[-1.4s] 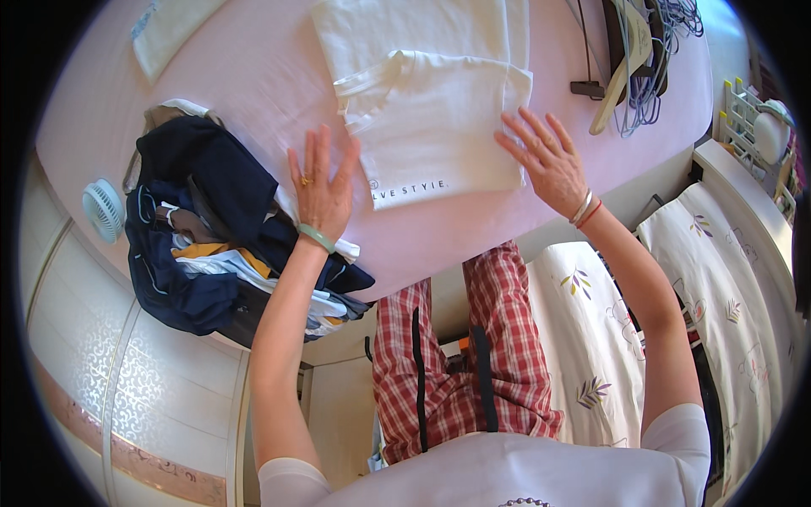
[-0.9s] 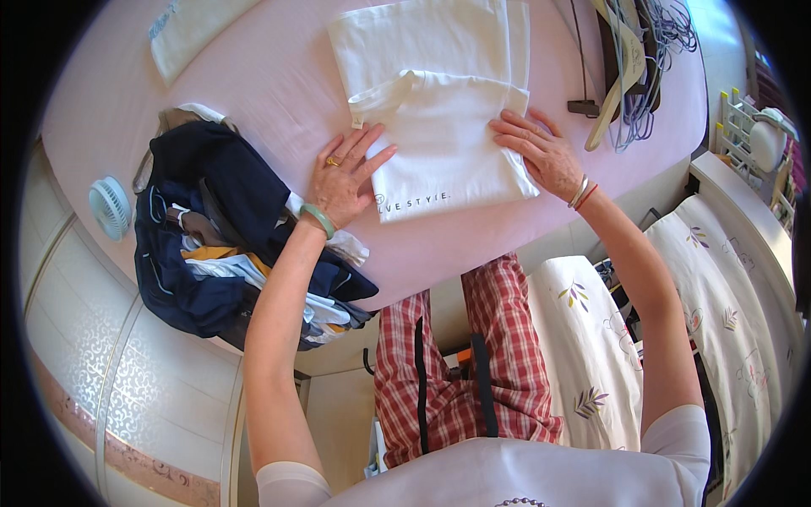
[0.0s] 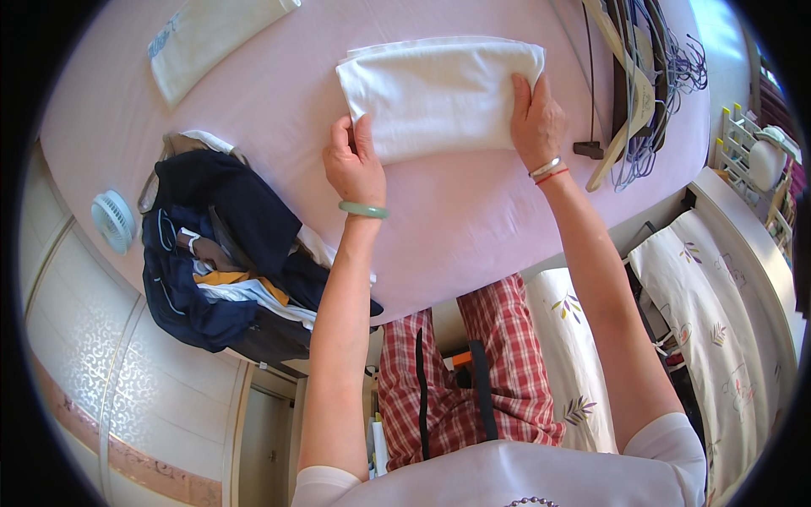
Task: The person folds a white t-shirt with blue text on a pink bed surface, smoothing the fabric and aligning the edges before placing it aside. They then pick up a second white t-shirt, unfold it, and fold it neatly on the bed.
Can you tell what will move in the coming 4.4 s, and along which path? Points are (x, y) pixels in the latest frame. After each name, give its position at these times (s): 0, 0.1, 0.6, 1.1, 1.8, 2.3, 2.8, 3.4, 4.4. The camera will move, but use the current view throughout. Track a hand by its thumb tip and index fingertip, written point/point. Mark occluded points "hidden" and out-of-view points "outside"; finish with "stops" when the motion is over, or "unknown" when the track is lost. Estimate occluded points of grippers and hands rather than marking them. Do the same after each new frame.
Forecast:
white t-shirt with dark lettering: (442, 98) (441, 96) (440, 97) (434, 90) (434, 90) (438, 97) (435, 98) (418, 41) outside
left hand: (366, 115)/(359, 121) (364, 114)/(357, 120) (347, 64)/(342, 84) (425, 97)/(414, 53) (368, 105)/(335, 72) (335, 50)/(344, 68) (333, 64)/(337, 73) (330, 65)/(343, 78) outside
right hand: (518, 77)/(529, 90) (519, 79)/(530, 92) (523, 67)/(547, 51) (446, 108)/(463, 49) (493, 86)/(514, 44) (518, 91)/(527, 91) (520, 91)/(522, 108) (534, 28)/(532, 20) outside

